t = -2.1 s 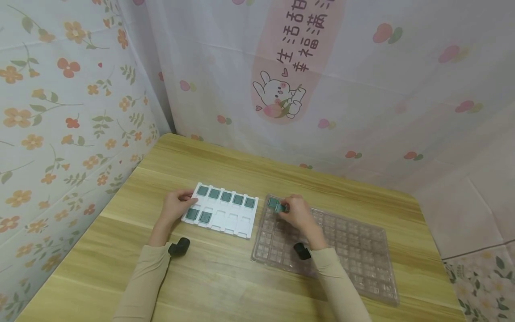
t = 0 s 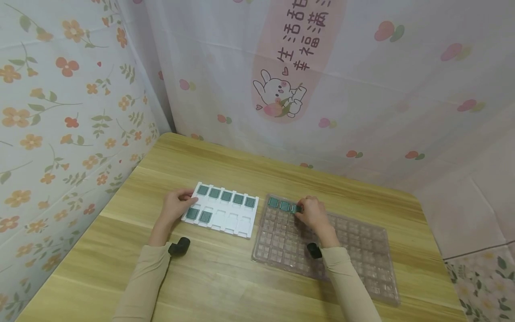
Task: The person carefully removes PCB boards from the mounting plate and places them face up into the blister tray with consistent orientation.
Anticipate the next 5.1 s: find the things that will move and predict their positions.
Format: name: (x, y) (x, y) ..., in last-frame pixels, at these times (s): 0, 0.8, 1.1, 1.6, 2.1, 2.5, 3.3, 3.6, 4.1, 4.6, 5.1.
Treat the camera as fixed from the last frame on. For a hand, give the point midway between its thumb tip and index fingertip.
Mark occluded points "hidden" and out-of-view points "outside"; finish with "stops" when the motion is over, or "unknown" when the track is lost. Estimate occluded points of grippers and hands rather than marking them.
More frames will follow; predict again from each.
right hand: (300, 212) (300, 211) (300, 212) (300, 212) (299, 211) (294, 212) (285, 210) (278, 210) (268, 209) (256, 210) (243, 210)

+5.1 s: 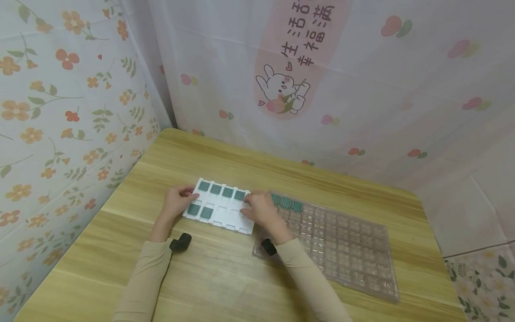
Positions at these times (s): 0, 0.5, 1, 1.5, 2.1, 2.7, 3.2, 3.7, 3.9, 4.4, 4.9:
small green square PCB: (206, 213) (206, 213) (206, 213) (206, 213) (206, 213) (206, 213) (206, 211) (210, 209) (212, 209) (219, 208) (229, 208)
right hand: (245, 207) (225, 206) (216, 208) (212, 212) (210, 214) (210, 215) (210, 215) (214, 212) (217, 210) (223, 210) (233, 209)

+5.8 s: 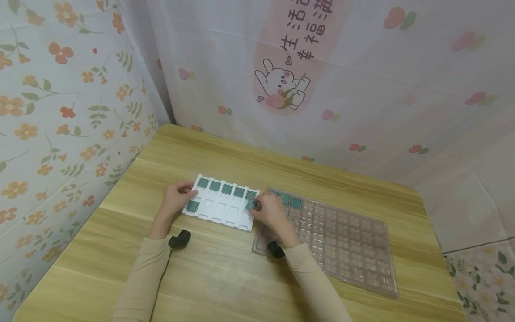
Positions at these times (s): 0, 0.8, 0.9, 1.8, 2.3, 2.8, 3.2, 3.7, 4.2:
small green square PCB: (251, 205) (269, 204) (270, 204) (271, 205) (272, 204) (271, 205) (271, 205) (270, 205) hidden
right hand: (255, 208) (273, 207) (275, 207) (277, 208) (277, 207) (277, 207) (276, 208) (274, 207) (266, 204)

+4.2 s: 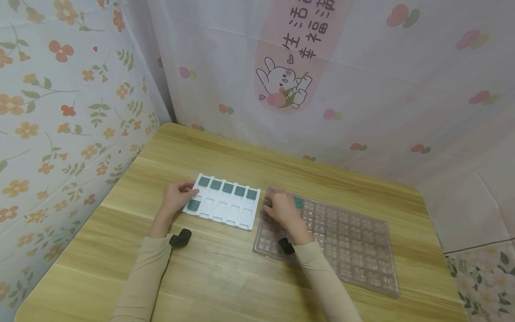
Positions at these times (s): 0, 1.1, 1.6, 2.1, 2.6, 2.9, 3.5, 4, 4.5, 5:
right hand: (267, 204) (249, 201) (238, 202) (228, 203) (221, 202) (216, 203) (206, 204) (201, 204) (198, 207) (198, 208)

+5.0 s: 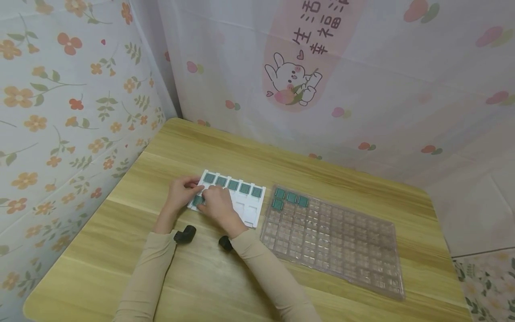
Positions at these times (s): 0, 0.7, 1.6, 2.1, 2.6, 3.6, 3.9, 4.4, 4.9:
small green square PCB: (198, 201) (198, 201) (198, 201) (198, 201) (199, 201) (216, 196) (225, 196) (232, 195) (242, 195)
right hand: (203, 205) (204, 207) (203, 206) (204, 206) (206, 207) (221, 200) (229, 198) (236, 198) (246, 197)

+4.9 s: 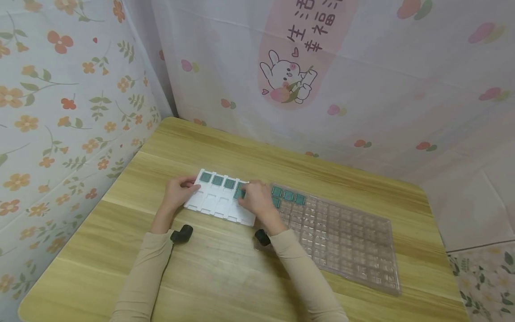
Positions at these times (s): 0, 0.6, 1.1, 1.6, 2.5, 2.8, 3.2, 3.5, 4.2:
small green square PCB: (239, 194) (253, 196) (260, 197) (271, 198) (284, 202) stops
right hand: (242, 196) (256, 197) (264, 199) (274, 201) (290, 204) stops

